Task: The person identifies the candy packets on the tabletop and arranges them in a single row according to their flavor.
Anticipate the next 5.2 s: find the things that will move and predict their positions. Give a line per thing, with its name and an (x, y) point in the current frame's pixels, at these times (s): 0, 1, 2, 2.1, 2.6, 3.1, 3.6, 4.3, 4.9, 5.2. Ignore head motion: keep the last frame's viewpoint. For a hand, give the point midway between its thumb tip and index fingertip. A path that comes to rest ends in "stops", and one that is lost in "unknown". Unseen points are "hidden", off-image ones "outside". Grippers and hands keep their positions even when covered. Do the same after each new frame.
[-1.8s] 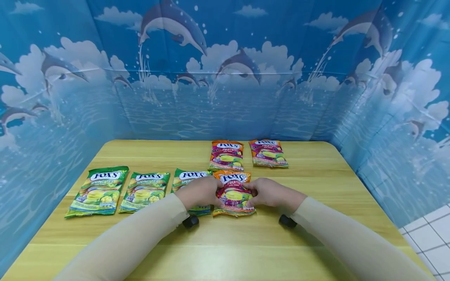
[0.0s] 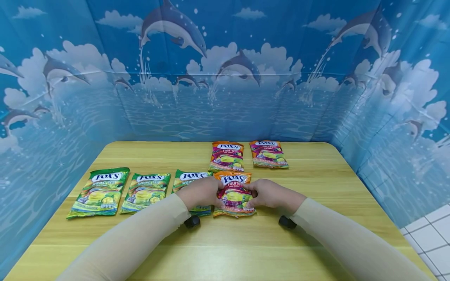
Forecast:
orange Fox's Fruits candy packet: (227, 157) (227, 157) (228, 156) (228, 157) (228, 156) (228, 155) (228, 152) (239, 146) (257, 155) (267, 166)
left hand: (232, 197) (231, 198) (227, 158) (228, 159) (228, 159) (228, 158) (229, 154) (239, 147) (256, 152) (265, 163)
right hand: (250, 196) (251, 194) (245, 159) (244, 159) (242, 161) (241, 159) (243, 153) (253, 144) (273, 151) (284, 160)

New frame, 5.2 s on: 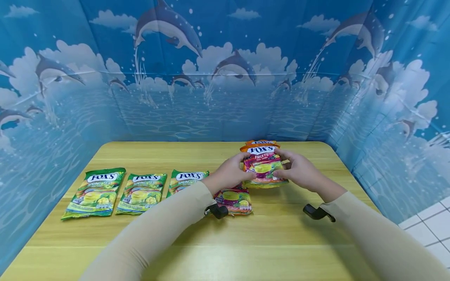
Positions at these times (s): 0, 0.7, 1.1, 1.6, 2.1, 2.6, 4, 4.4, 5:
orange Fox's Fruits candy packet: (262, 165) (274, 189) (275, 191) stops
left hand: (261, 163) (272, 188) (271, 188) stops
right hand: (279, 160) (290, 184) (291, 189) (290, 192) stops

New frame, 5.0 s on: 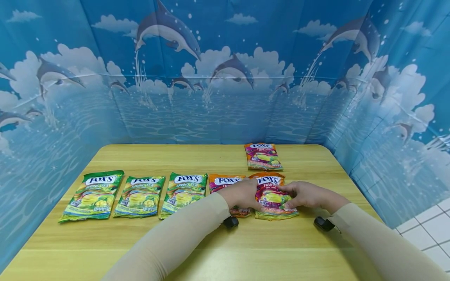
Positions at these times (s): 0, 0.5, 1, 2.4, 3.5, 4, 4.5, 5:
left hand: (269, 194) (269, 194) (268, 195) (262, 161) (261, 158) (263, 156) (263, 157) (268, 154)

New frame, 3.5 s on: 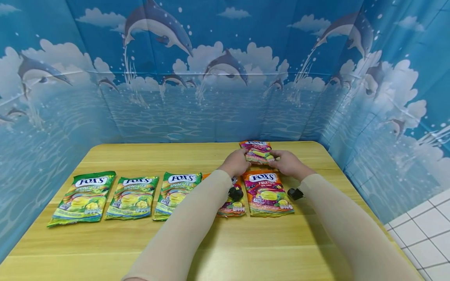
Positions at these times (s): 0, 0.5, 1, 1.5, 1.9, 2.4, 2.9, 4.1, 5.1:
orange Fox's Fruits candy packet: (258, 153) (258, 155) (259, 157) (264, 152) (275, 154) (295, 168) (308, 183) (311, 192) (311, 192)
left hand: (256, 156) (258, 154) (258, 154) (263, 151) (271, 148) (291, 162) (304, 181) (307, 192) unknown
right hand: (276, 156) (277, 155) (277, 155) (281, 150) (292, 150) (310, 162) (322, 178) (325, 190) (325, 190)

